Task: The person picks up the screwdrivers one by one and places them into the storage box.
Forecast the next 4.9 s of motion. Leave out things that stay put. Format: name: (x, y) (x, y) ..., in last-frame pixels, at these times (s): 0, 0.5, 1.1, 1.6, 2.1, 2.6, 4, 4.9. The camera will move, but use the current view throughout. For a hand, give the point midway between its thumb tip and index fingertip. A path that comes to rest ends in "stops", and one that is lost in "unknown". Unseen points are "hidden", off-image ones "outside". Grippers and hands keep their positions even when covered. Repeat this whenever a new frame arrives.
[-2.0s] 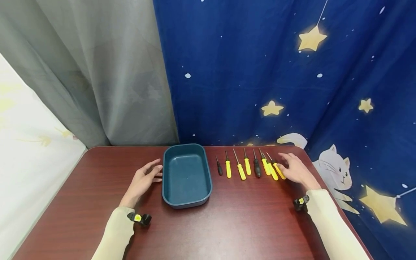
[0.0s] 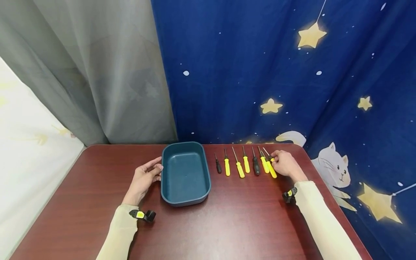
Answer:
yellow screwdriver with black collar: (273, 160) (268, 158) (259, 157) (249, 157) (239, 157) (231, 157) (206, 154) (195, 155)
right hand: (269, 160) (265, 158) (255, 157) (246, 156) (235, 156) (227, 156) (202, 154) (190, 154)

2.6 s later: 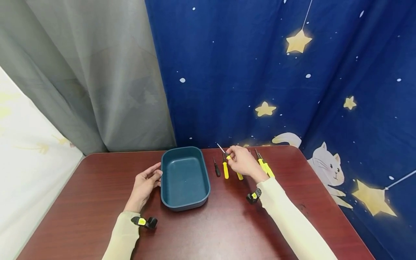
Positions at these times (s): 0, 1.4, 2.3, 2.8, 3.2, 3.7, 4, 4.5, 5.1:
yellow screwdriver with black collar: (229, 157) (205, 156) (193, 158) (186, 162) (181, 164) (177, 168) (175, 170) (173, 174) (170, 177)
right hand: (225, 158) (201, 156) (188, 157) (181, 161) (177, 164) (174, 167) (172, 169) (169, 173) (166, 176)

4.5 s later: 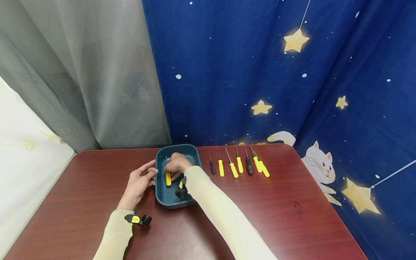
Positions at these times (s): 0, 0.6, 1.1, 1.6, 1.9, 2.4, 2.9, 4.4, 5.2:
right hand: (164, 171) (161, 174) (160, 175) (163, 172) (165, 172) (161, 168) (162, 168) (195, 151) unknown

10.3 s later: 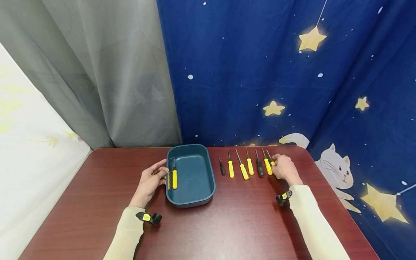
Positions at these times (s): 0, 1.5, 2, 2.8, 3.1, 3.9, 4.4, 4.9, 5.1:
yellow screwdriver with black collar: (273, 164) (259, 158) (251, 157) (242, 156) (239, 156) (232, 156) (226, 156) (221, 157) (219, 157)
right hand: (271, 164) (255, 156) (247, 154) (238, 154) (235, 154) (227, 154) (221, 154) (216, 155) (214, 155)

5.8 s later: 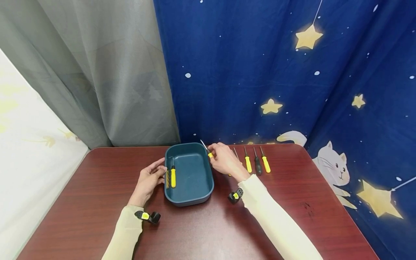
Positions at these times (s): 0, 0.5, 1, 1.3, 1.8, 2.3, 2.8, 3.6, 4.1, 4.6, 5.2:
yellow screwdriver with black collar: (211, 155) (205, 156) (201, 158) (198, 159) (194, 160) (190, 163) (186, 164) (181, 166) (180, 168) (179, 170) (178, 171)
right hand: (205, 154) (200, 155) (196, 156) (193, 157) (189, 158) (184, 160) (181, 161) (177, 166) (178, 167) (174, 170) (174, 172)

